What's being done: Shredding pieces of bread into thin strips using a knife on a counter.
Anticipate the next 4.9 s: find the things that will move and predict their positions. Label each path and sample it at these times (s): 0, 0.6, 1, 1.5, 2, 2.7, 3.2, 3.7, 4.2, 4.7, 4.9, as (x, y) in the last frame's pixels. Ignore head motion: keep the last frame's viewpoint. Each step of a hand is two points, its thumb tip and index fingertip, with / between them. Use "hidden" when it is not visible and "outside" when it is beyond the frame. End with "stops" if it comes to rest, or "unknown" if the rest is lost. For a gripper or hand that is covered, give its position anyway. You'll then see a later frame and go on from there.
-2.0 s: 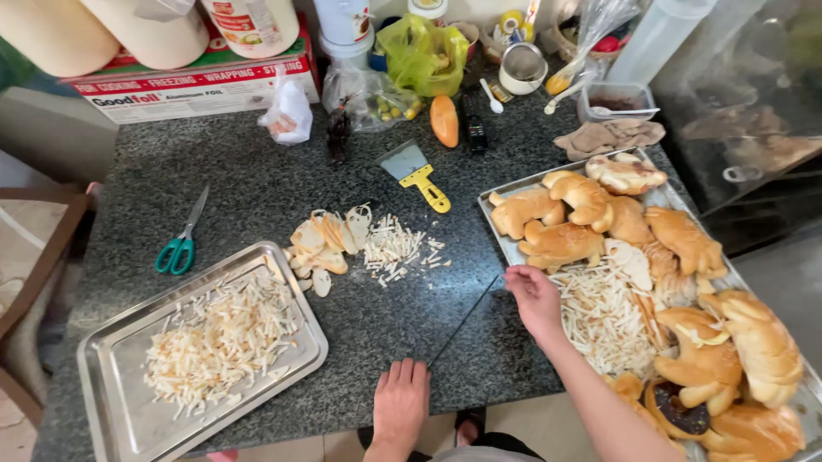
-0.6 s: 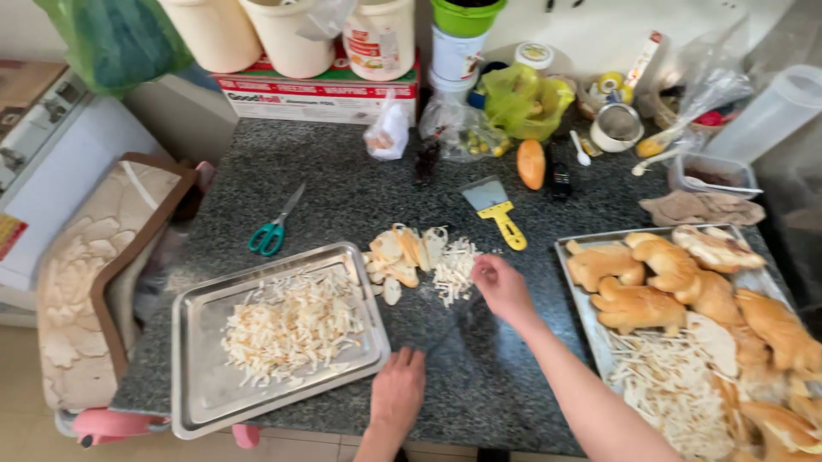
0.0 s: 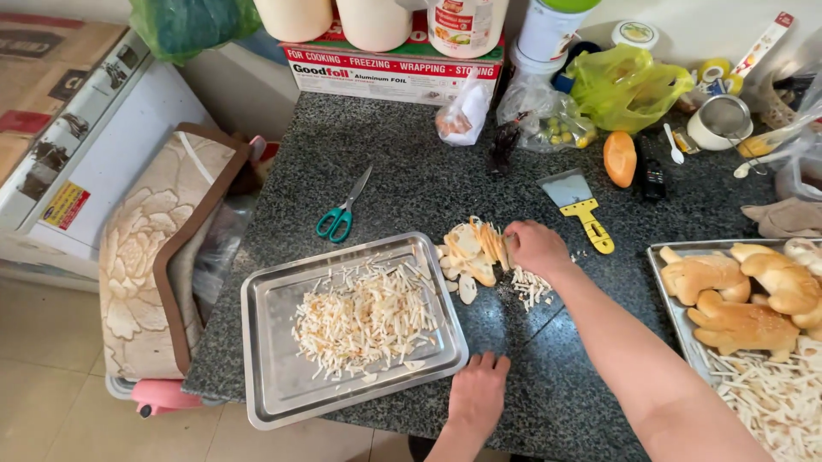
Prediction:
long serrated knife: (536, 335) (529, 336) (526, 336) (540, 339) (557, 357) (539, 380) (561, 360) (562, 352) (542, 379) (566, 355) (561, 360)
thin bread slice: (505, 248) (525, 234) (609, 278) (607, 308) (596, 312) (596, 312) (598, 314) stops
left hand: (492, 377)/(496, 371) (487, 377)/(491, 369) (484, 375)/(482, 372) (517, 396)/(509, 386) (547, 393)/(530, 396) (522, 431)/(508, 430) (550, 398)/(535, 398) (552, 393)/(537, 395) (525, 427)/(510, 423) (554, 397)/(538, 400) (549, 404)/(532, 400)
right hand: (518, 241)/(510, 236) (536, 227)/(528, 224) (613, 280)/(621, 259) (590, 321)/(603, 295) (581, 315)/(587, 300) (581, 314)/(586, 303) (581, 320)/(590, 301) (584, 319)/(587, 306) stops

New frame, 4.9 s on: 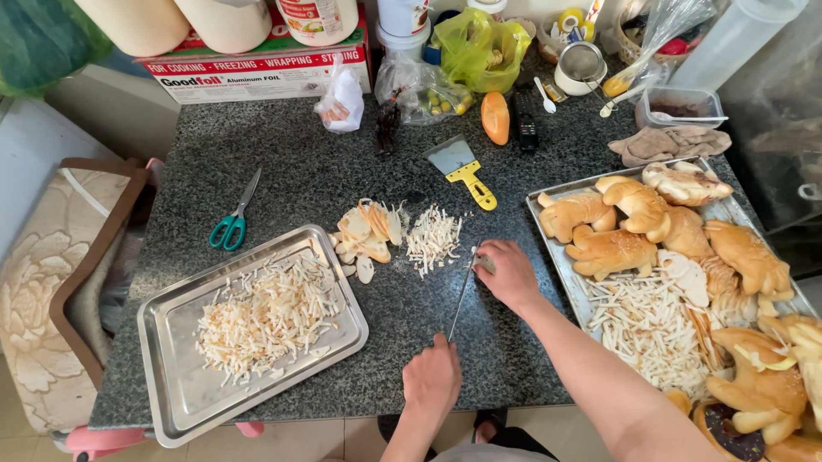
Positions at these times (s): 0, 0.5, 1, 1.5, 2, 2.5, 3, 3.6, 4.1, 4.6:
left hand: (451, 348)/(439, 349) (448, 359)/(437, 361) (441, 355)/(431, 360) (452, 352)/(440, 357) (453, 351)/(443, 358) (448, 365)/(436, 368) (452, 354)/(440, 359) (459, 350)/(448, 356) (458, 353)/(447, 357) (441, 362)/(430, 369)

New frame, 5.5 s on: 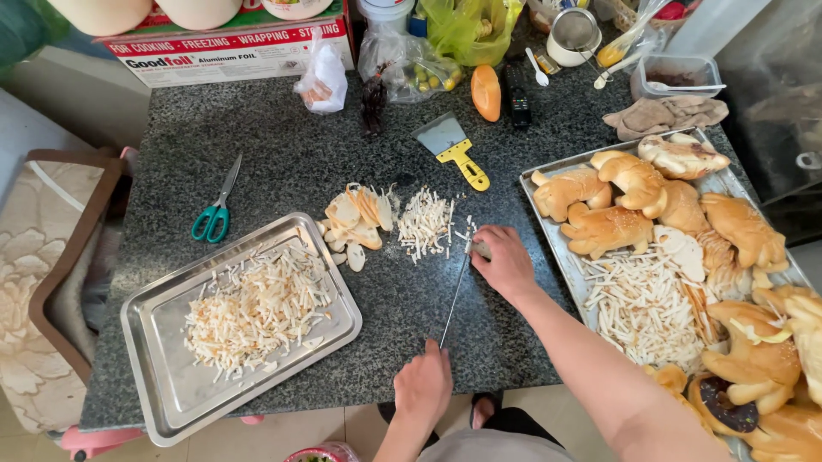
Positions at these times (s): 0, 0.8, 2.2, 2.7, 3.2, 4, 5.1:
long serrated knife: (452, 308) (452, 294) (449, 315) (457, 293) (436, 298) (458, 297) (460, 295)
left hand: (442, 355)/(431, 356) (444, 336)/(433, 342) (438, 360)/(428, 364) (447, 336)/(436, 340) (430, 343)/(416, 344) (447, 340)/(436, 344) (454, 338)/(443, 343)

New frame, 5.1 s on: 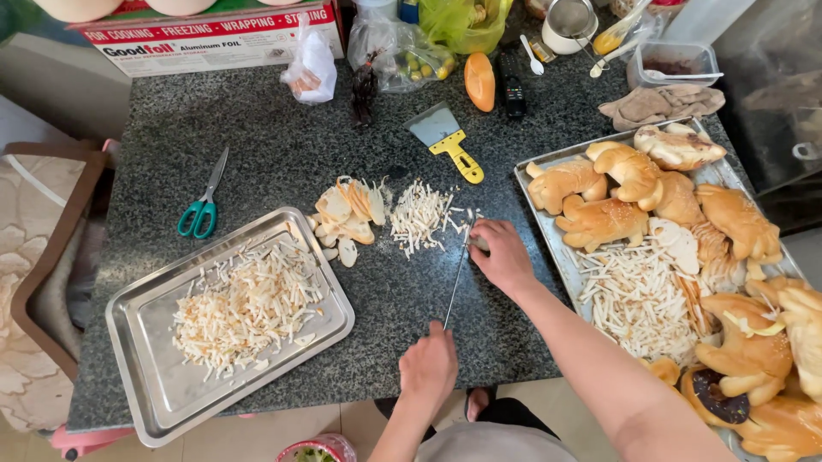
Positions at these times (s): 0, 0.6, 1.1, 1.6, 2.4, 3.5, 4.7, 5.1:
long serrated knife: (453, 291) (442, 293) (449, 292) (452, 293) (446, 315) (455, 286) stops
left hand: (448, 336)/(437, 341) (433, 337)/(422, 339) (440, 336)/(430, 340) (443, 336)/(431, 339) (434, 364)/(425, 363) (447, 324)/(436, 329) (441, 333)/(432, 340) (445, 334)/(434, 339)

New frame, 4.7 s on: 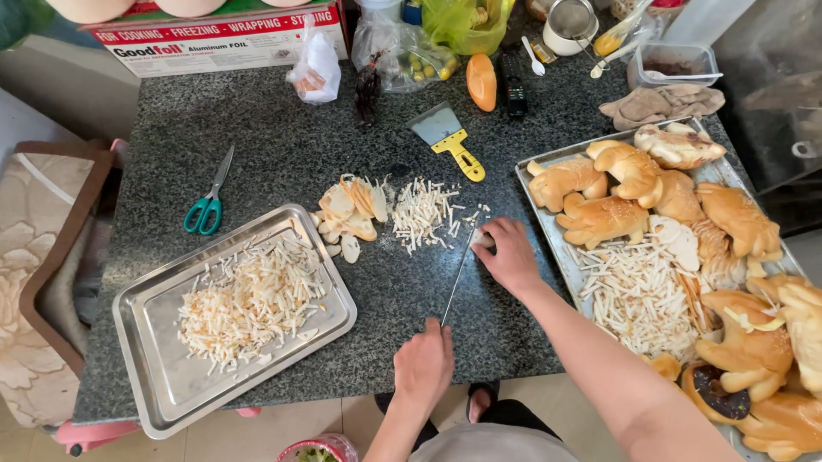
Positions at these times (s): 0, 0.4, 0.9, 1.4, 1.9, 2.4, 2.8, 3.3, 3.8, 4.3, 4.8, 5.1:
long serrated knife: (453, 290) (456, 291) (456, 291) (444, 295) (455, 294) (455, 299) (447, 315) (459, 293) (457, 303) (448, 317) (457, 290) (458, 292)
left hand: (443, 331)/(434, 338) (447, 332)/(436, 337) (448, 334)/(436, 340) (436, 336)/(426, 344) (446, 335)/(434, 339) (445, 341)/(434, 344) (434, 365)/(424, 365) (448, 333)/(435, 334) (446, 348)/(434, 346) (437, 365)/(425, 370) (448, 332)/(436, 337) (449, 335)/(435, 338)

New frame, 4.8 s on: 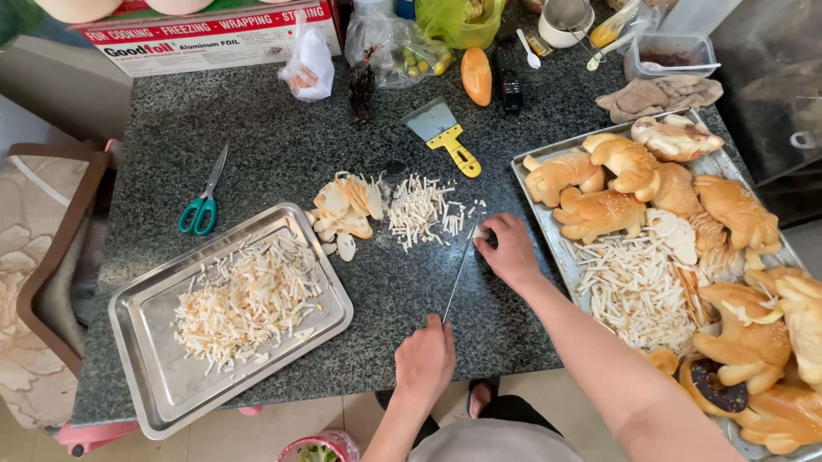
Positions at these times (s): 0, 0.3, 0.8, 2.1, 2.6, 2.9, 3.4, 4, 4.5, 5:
long serrated knife: (455, 286) (455, 288) (459, 283) (454, 291) (433, 298) (451, 288) (458, 288) (457, 289) (451, 294) (461, 287)
left hand: (446, 328)/(434, 333) (447, 331)/(432, 334) (452, 323)/(441, 329) (447, 332)/(435, 336) (426, 340)/(413, 344) (442, 332)/(430, 335) (449, 330)/(438, 335) (447, 334)/(437, 336) (441, 337)/(428, 338) (450, 329)/(441, 335)

